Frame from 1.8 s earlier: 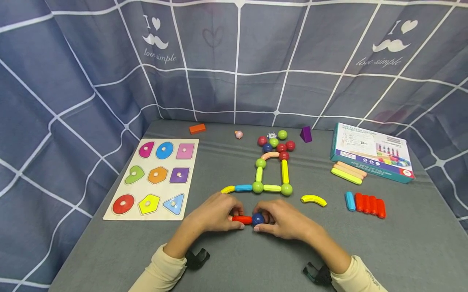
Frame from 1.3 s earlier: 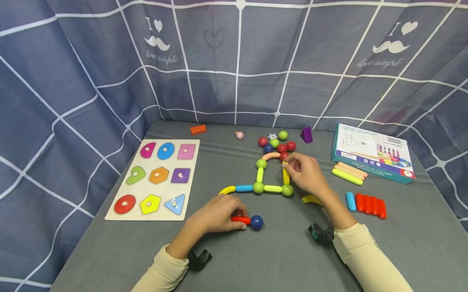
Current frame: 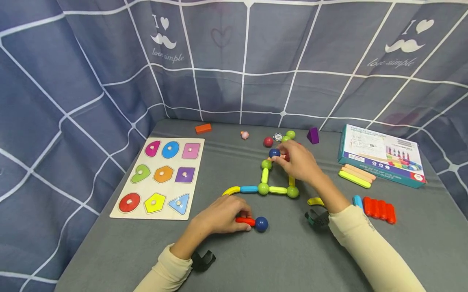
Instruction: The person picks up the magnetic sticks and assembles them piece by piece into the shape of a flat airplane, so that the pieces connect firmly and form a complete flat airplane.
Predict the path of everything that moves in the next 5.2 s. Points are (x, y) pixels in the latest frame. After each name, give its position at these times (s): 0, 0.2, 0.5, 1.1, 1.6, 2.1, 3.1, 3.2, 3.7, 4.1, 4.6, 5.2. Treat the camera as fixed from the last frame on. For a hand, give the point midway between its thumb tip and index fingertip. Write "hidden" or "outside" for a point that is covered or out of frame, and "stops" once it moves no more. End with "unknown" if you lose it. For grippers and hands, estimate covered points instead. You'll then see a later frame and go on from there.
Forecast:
dark blue magnetic ball: (274, 153) (275, 180) (278, 221) (277, 229) (323, 189) (326, 190) (325, 190) (325, 190) (325, 190) (325, 190) (325, 190) (313, 209)
short light blue magnetic stick: (358, 202) (358, 202) (358, 202) (358, 202) hidden hidden (334, 200) (314, 210) (280, 224) stops
left hand: (248, 227) (248, 227) (250, 227) (249, 226) (249, 227) (249, 227) (250, 227) (252, 226) (254, 227) (259, 227) (265, 228) (264, 227)
right hand: (275, 155) (275, 182) (277, 224) (275, 232) (322, 193) (330, 189) (331, 206) (310, 214) (277, 231) (280, 225) (323, 189) (307, 210)

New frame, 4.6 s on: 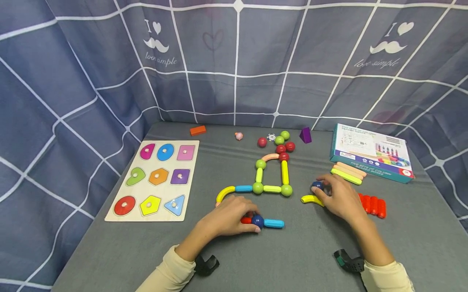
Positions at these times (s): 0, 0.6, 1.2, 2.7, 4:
dark blue magnetic ball: (317, 187) (305, 206) (290, 222) stops
short red magnetic stick: (359, 202) (359, 202) (359, 202) (350, 198) (260, 242)
right hand: (315, 186) (300, 207) (285, 227) (349, 205) (258, 247)

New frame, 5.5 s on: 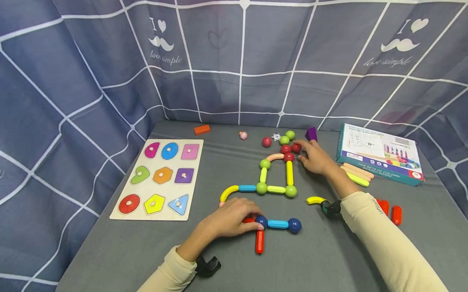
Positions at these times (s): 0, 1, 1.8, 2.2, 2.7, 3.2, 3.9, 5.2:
short red magnetic stick: (249, 220) (249, 219) (250, 218) (249, 218) (250, 218) (249, 218) (250, 213) (251, 207)
dark blue magnetic ball: (261, 221) (261, 220) (262, 221) (262, 221) (261, 220) (262, 220) (263, 215) (264, 207)
dark blue magnetic ball: (294, 225) (294, 225) (294, 225) (294, 225) (294, 225) (295, 223) (295, 217) (294, 209)
short light blue magnetic stick: (278, 224) (278, 224) (278, 224) (278, 224) (278, 224) (278, 221) (279, 216) (279, 208)
short red magnetic stick: (260, 242) (260, 242) (260, 242) (260, 242) (260, 242) (262, 239) (263, 233) (263, 225)
red magnetic ball: (296, 148) (269, 244) (263, 261) (262, 260) (262, 260) (262, 260) (263, 253) (263, 244)
curved yellow magnetic stick: (317, 200) (317, 200) (317, 200) (317, 200) (319, 200) (318, 217) (301, 241) (273, 265)
left hand: (263, 225) (263, 222) (262, 222) (262, 223) (263, 223) (263, 222) (264, 217) (263, 209)
right hand: (297, 150) (266, 251) (259, 269) (275, 233) (322, 205) (319, 220) (300, 247) (277, 275)

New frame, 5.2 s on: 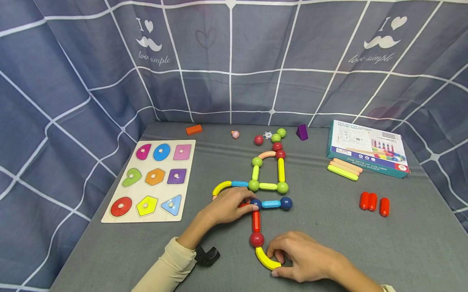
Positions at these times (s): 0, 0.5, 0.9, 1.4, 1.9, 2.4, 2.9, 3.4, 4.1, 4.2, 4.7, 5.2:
dark blue magnetic ball: (286, 204) (286, 204) (286, 204) (286, 204) (286, 204) (286, 204) (286, 204) (286, 204) (285, 206) (285, 206) (286, 213) (288, 218)
short light blue magnetic stick: (271, 204) (271, 204) (271, 204) (271, 204) (271, 204) (271, 204) (271, 204) (271, 204) (271, 204) (271, 204) (270, 211) (272, 215)
red magnetic ball: (257, 240) (257, 240) (257, 240) (257, 240) (257, 240) (257, 240) (257, 240) (257, 240) (257, 240) (257, 240) (253, 245) (253, 249)
curved yellow magnetic stick: (265, 260) (264, 263) (264, 263) (264, 263) (264, 263) (264, 263) (264, 263) (264, 263) (264, 263) (264, 263) (261, 268) (260, 273)
red magnetic ball: (277, 146) (277, 146) (277, 146) (277, 146) (279, 143) (287, 202) (290, 263) (286, 270) (286, 271) (286, 271) (285, 275) (283, 281)
left hand: (256, 206) (255, 207) (256, 207) (256, 208) (255, 208) (255, 208) (255, 208) (255, 208) (247, 197) (236, 188) (217, 188) (218, 191)
right hand: (270, 270) (297, 209) (331, 173) (283, 145) (279, 145) (285, 205) (289, 269) (285, 276) (288, 210) (286, 209) (285, 216) (287, 223)

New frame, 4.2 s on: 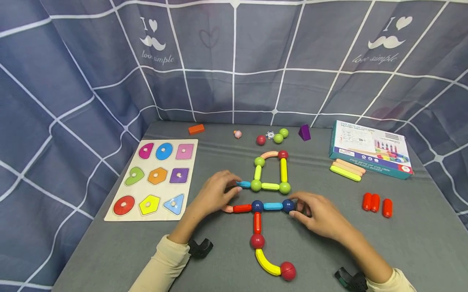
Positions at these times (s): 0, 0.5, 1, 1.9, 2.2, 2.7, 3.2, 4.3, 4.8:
dark blue magnetic ball: (288, 206) (289, 213) (291, 218) (294, 216) stops
short light blue magnetic stick: (273, 206) (273, 211) (275, 216) (277, 217) (278, 217) (279, 216) (277, 215) stops
curved yellow magnetic stick: (265, 264) (264, 268) (263, 273) (264, 275) (264, 275) (264, 275) (264, 275) (269, 280) (270, 276)
red magnetic ball: (288, 271) (287, 275) (285, 282) (286, 284) (286, 284) (286, 284) (286, 284) (289, 282) (289, 275)
long lime green magnetic stick: (345, 173) (345, 173) (345, 173) (345, 173) (345, 173) (347, 172) (326, 210) (301, 240) (296, 240)
left hand: (238, 188) (220, 187) (220, 190) (250, 197) (276, 217) (283, 222) (283, 219) (286, 280) (286, 282)
right hand: (289, 209) (288, 217) (290, 223) (308, 187) (339, 176) (344, 175) (322, 211) (299, 239) (295, 239)

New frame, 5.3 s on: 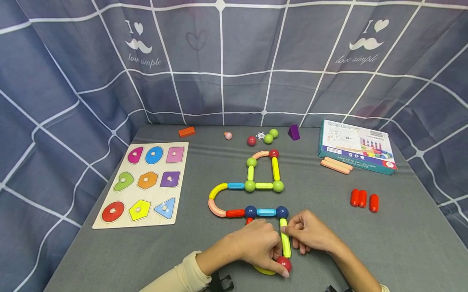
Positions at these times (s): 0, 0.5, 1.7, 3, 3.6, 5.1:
long peach magnetic stick: (335, 167) (335, 167) (335, 167) (333, 165) (311, 189) (301, 208)
left hand: (279, 271) (278, 264) (252, 216) (266, 217) (267, 217) (270, 217)
right hand: (286, 237) (286, 236) (285, 237) (332, 168) (310, 191) (333, 168)

